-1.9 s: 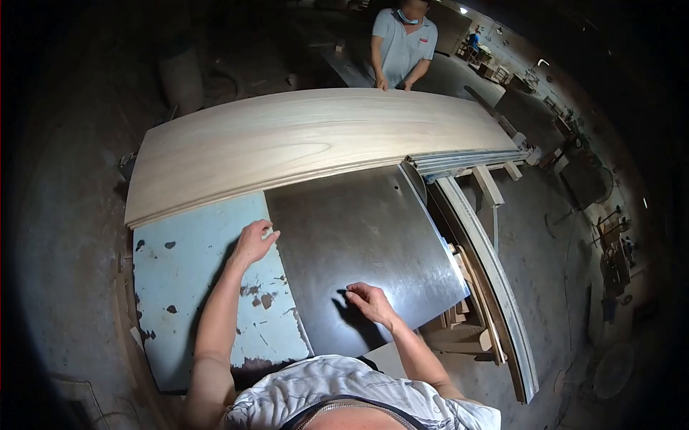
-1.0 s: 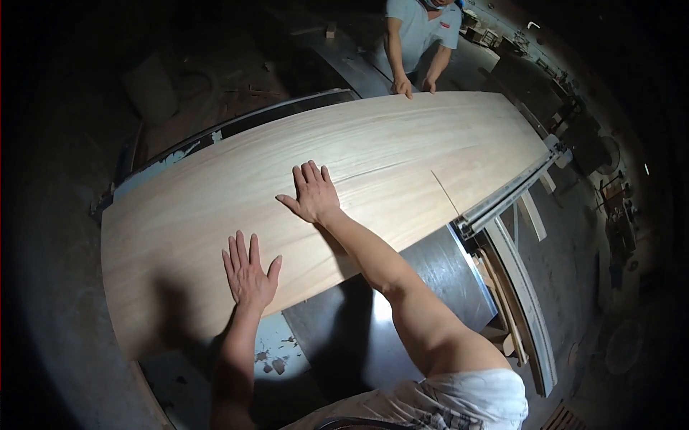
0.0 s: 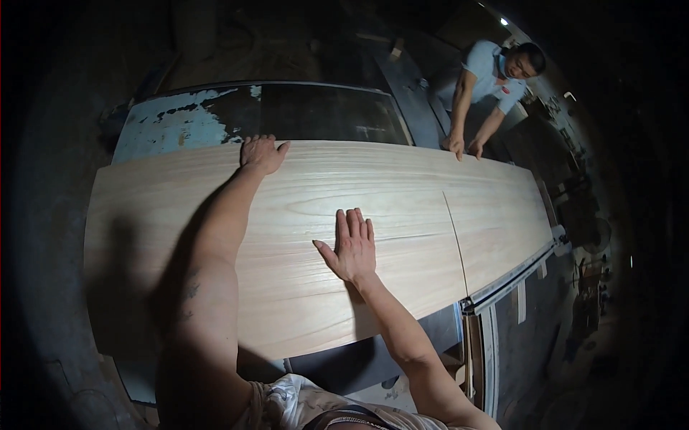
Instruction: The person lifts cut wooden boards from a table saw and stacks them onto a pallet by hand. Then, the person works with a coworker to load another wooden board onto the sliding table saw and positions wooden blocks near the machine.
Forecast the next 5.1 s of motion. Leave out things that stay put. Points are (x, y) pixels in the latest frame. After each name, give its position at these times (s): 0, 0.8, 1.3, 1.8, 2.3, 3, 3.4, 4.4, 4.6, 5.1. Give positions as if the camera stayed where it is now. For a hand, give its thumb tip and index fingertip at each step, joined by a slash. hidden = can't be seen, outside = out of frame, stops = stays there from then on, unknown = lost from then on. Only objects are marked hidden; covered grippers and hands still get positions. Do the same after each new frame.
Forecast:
stack of light wooden boards: (274, 245) (287, 270) (292, 308) (300, 306) (267, 309) (247, 330) (234, 317) (210, 341) (192, 332) (223, 373)
stack of light wooden boards: (501, 220) (521, 381) stops
left hand: (288, 143)/(270, 141) (280, 168)/(262, 166) (276, 202)/(257, 199) (248, 220)/(234, 201) (154, 374)/(136, 367) (136, 355)/(119, 351) (119, 333)/(125, 332) (131, 407)/(136, 396) (133, 407)/(136, 396) outside
right hand: (319, 241)/(346, 210) (314, 272)/(340, 239) (314, 318)/(342, 286) (300, 322)/(326, 290) (293, 306)/(318, 273) (348, 317)/(365, 300) (320, 375)/(348, 370) (273, 379)/(266, 364) (255, 367)/(250, 369) outside/(271, 422)

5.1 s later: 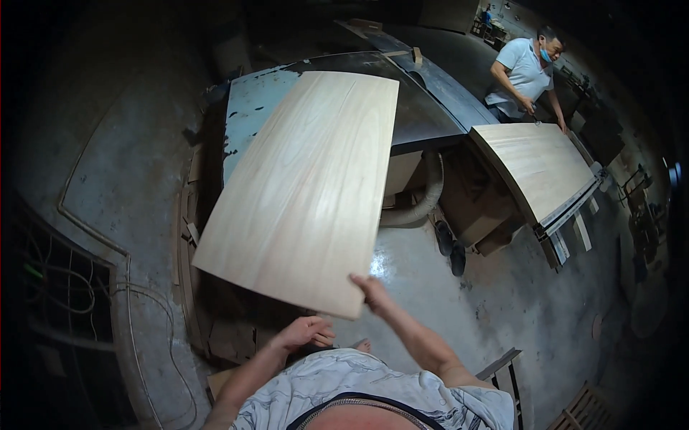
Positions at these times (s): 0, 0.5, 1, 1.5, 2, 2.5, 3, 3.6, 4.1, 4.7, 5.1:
stack of light wooden boards: (312, 177) (358, 178) (379, 188) (397, 185) (389, 179) (369, 182) (349, 155) (360, 154) (357, 168) (379, 209) (420, 233)
left hand: (326, 322)/(331, 328) (272, 236)/(287, 242) (331, 269)/(344, 276) (345, 279)/(342, 288) (313, 161)/(313, 162) (291, 107)/(286, 104) (313, 83)/(302, 72) (355, 51)/(340, 59) (330, 49)/(317, 57) (321, 64)/(320, 77) (395, 57)/(387, 65)
right hand: (352, 276)/(348, 279) (473, 251)/(461, 255) (387, 309)/(366, 308) (404, 308)/(393, 304) (400, 289)/(386, 301) (400, 313)/(385, 305) (377, 341)/(374, 323) (368, 335)/(370, 320) (379, 323)/(376, 311) (409, 345)/(395, 347) (395, 376)/(381, 364)

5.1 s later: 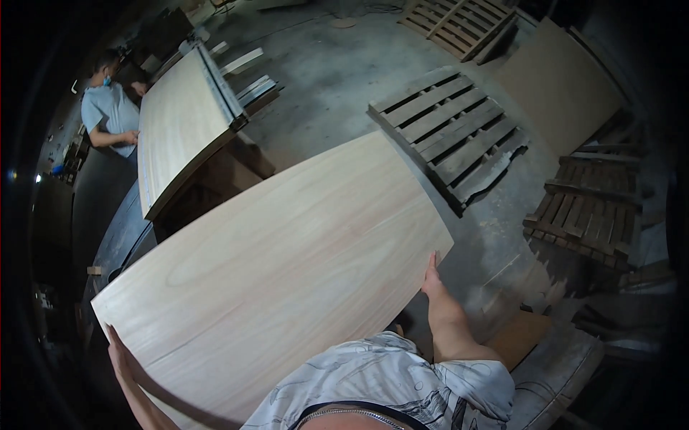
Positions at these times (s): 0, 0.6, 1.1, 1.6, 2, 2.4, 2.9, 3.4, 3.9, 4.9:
stack of light wooden boards: (282, 279) (343, 159) (403, 92) (431, 51) (402, 25) (393, 27) (401, 55) (419, 66) (431, 80) (418, 92)
left hand: (109, 328)/(118, 331) (133, 142)/(145, 151) (244, 27)/(241, 46) (229, 19)/(239, 32) (228, 25)/(219, 32) (218, 43)/(211, 30) (217, 94)/(240, 86) (284, 101)/(274, 119) (312, 119)/(317, 132) (329, 114)/(329, 134)
right hand: (434, 252)/(423, 263) (487, 241)/(469, 234) (497, 248)/(483, 240) (494, 170)/(478, 168) (469, 116)/(458, 132) (446, 103)/(444, 123) (459, 117)/(462, 135) (495, 107)/(495, 125) (496, 99)/(494, 111) (471, 130)/(464, 140)

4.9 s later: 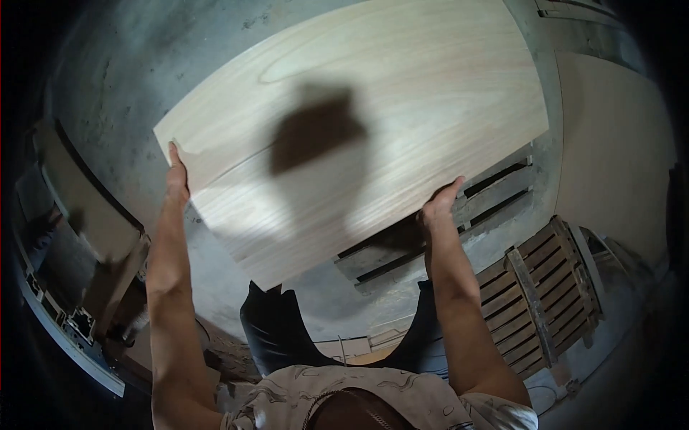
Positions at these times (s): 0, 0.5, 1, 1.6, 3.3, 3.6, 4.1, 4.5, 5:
stack of light wooden boards: (361, 129) (388, 142) (393, 141) (393, 135) (371, 160) stops
left hand: (172, 143)/(190, 154) (236, 170)/(247, 186) (239, 158)/(249, 171) (224, 170)/(232, 179) (85, 239)/(101, 211) unknown
right hand: (460, 177)/(441, 170) (489, 193)/(470, 185) (481, 194)/(463, 195) (463, 187)/(458, 187) (157, 323)/(182, 329) (135, 359)/(152, 361) outside outside outside

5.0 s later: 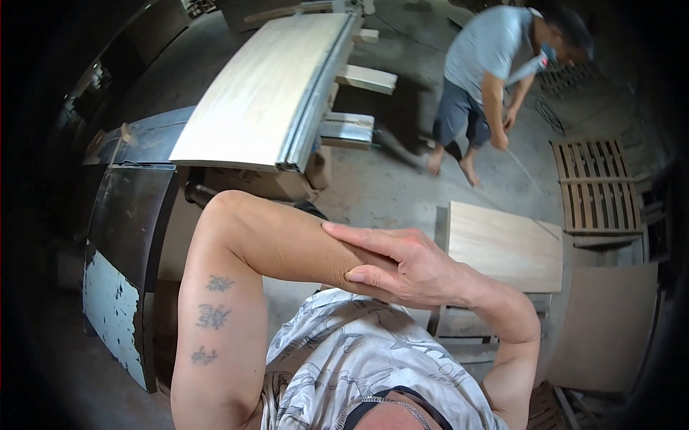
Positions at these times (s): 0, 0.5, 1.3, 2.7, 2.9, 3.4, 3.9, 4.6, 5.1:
stack of light wooden boards: (264, 86) (264, 86) (264, 86) (268, 83) (266, 88) (265, 106) (273, 104) (265, 85) (269, 108)
left hand: (403, 282)/(410, 273) (354, 257)/(357, 247) (299, 231)/(299, 230) (233, 178)/(244, 184) (235, 180)/(247, 187) (236, 183)/(245, 193) (247, 188)/(251, 198) (232, 186)/(237, 191) (241, 180)/(245, 191)
right hand: (353, 278)/(330, 229) (300, 235)/(288, 225) (186, 201)/(193, 189) (290, 148)/(294, 144) (293, 146)/(296, 139) (340, 137)/(361, 119) (356, 142)/(374, 128) (335, 127)/(353, 113) (348, 126)/(365, 113)

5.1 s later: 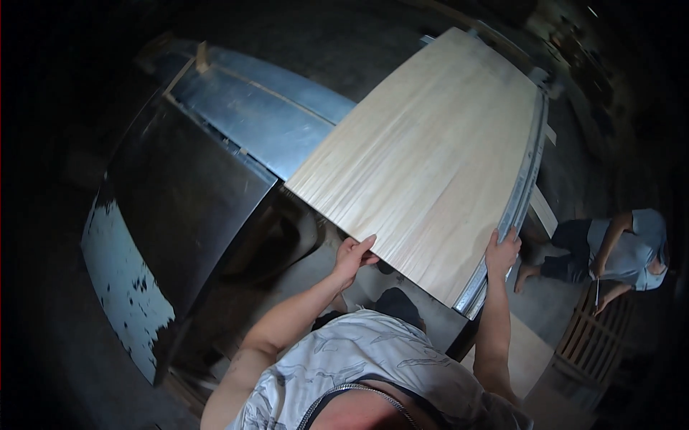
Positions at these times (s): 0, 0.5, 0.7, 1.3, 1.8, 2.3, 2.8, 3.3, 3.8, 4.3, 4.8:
stack of light wooden boards: (436, 161) (439, 154) (441, 159) (409, 214) (316, 304) (311, 317) (323, 328) (315, 348) (314, 365) (347, 403) (546, 272)
left hand: (370, 235)/(365, 244) (372, 221)/(369, 234) (363, 221)/(361, 231) (316, 261)/(320, 260) (236, 345)/(243, 334) (216, 379)/(229, 363) (225, 390)/(240, 375) (222, 370)/(232, 362) (221, 370)/(232, 360) (184, 334)/(200, 324) (318, 315)/(301, 295)
right hand: (495, 231)/(514, 226) (489, 222)/(507, 219) (478, 220)/(498, 217) (436, 347)/(443, 345) (415, 312)/(406, 312) (440, 258)/(423, 253) (453, 266)/(437, 258) (470, 270)/(456, 259) (447, 295)/(444, 283) (494, 383)/(491, 365) (569, 267)/(561, 255)

